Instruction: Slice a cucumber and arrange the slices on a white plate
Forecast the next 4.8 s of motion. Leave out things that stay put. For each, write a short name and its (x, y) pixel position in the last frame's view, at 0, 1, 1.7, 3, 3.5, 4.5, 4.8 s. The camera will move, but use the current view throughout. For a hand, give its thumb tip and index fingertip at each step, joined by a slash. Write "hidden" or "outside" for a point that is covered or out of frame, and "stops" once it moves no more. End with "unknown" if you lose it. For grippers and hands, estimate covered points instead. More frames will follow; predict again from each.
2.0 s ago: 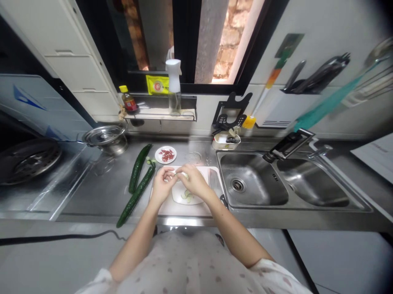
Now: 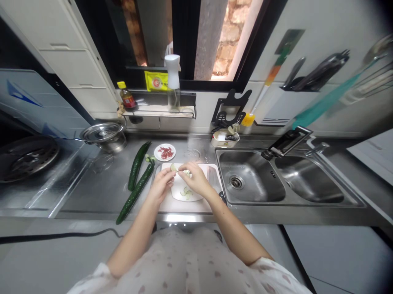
thin cucumber slice: (174, 168) (176, 169) (177, 169) (177, 177) stops
left hand: (178, 171)/(174, 172) (179, 172)/(176, 168) (179, 172)/(176, 167) (176, 177)/(175, 176) stops
right hand: (179, 172)/(179, 173) (181, 173)/(180, 176) (182, 174)/(180, 177) (181, 180)/(180, 184) (180, 180)/(180, 182) (179, 184)/(179, 184) (179, 184)/(177, 183)

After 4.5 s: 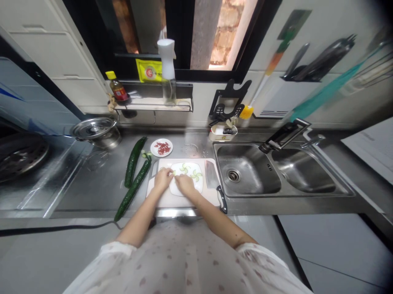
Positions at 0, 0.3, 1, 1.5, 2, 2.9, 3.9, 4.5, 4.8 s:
thin cucumber slice: hidden hidden hidden hidden hidden (163, 169) (164, 168) (175, 170) (174, 169)
left hand: (172, 174)/(173, 172) (172, 174)/(173, 172) (173, 174)/(173, 172) (174, 174)/(173, 172) (174, 174)/(173, 172) (161, 172)/(159, 168) (163, 167)/(161, 168) (174, 172)/(172, 169) (176, 172)/(172, 166)
right hand: (177, 179)/(176, 179) (177, 179)/(175, 178) (178, 179)/(175, 178) (178, 178)/(175, 178) (177, 178)/(175, 178) (194, 182)/(191, 182) (192, 182)/(189, 183) (179, 168)/(175, 165) (177, 170)/(176, 173)

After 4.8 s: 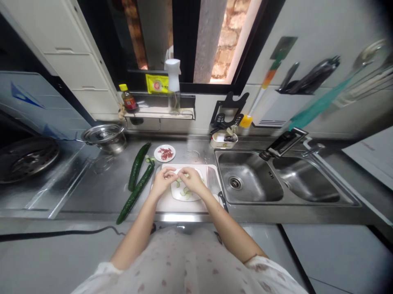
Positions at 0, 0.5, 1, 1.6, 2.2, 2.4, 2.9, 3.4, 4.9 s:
left hand: (179, 175)/(175, 170) (180, 173)/(187, 179) (177, 172)/(180, 177) (176, 176)/(172, 175) (178, 176)/(172, 171) (179, 177)/(172, 169) (178, 178)/(173, 171) (175, 180)/(172, 175) (175, 182)/(173, 180)

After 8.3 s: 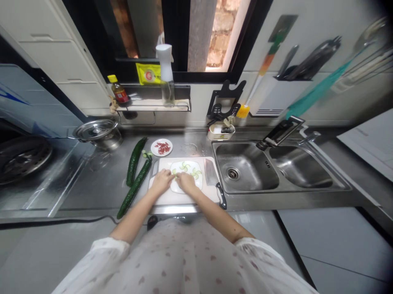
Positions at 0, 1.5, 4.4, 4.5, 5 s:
thin cucumber slice: hidden hidden (178, 151) (179, 152) (184, 165)
left hand: (172, 178)/(175, 177) (172, 177)/(175, 177) (178, 149)/(177, 149) (178, 150)/(177, 149) (177, 162)/(177, 161)
right hand: (178, 178)/(177, 177) (177, 178)/(178, 177) (180, 149)/(179, 151) (181, 149)/(180, 151) (189, 164)/(188, 166)

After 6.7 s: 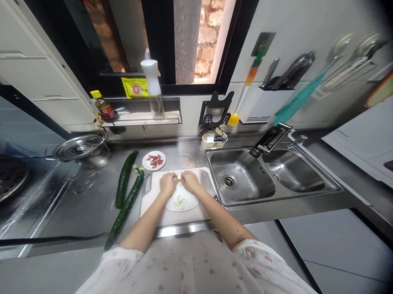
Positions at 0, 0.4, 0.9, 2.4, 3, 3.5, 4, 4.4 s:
left hand: (176, 178)/(176, 178) (177, 178)/(176, 178) (178, 179)/(176, 178) (148, 165)/(148, 164) (149, 162)/(150, 162) (150, 159)/(149, 161) (168, 175)/(169, 176) (183, 189)/(184, 190)
right hand: (182, 178)/(183, 179) (182, 178)/(182, 178) (182, 178)/(182, 178) (194, 190)/(192, 191) (196, 191)/(194, 191) (196, 191)/(194, 192) (190, 186)/(189, 187) (188, 189)/(187, 191)

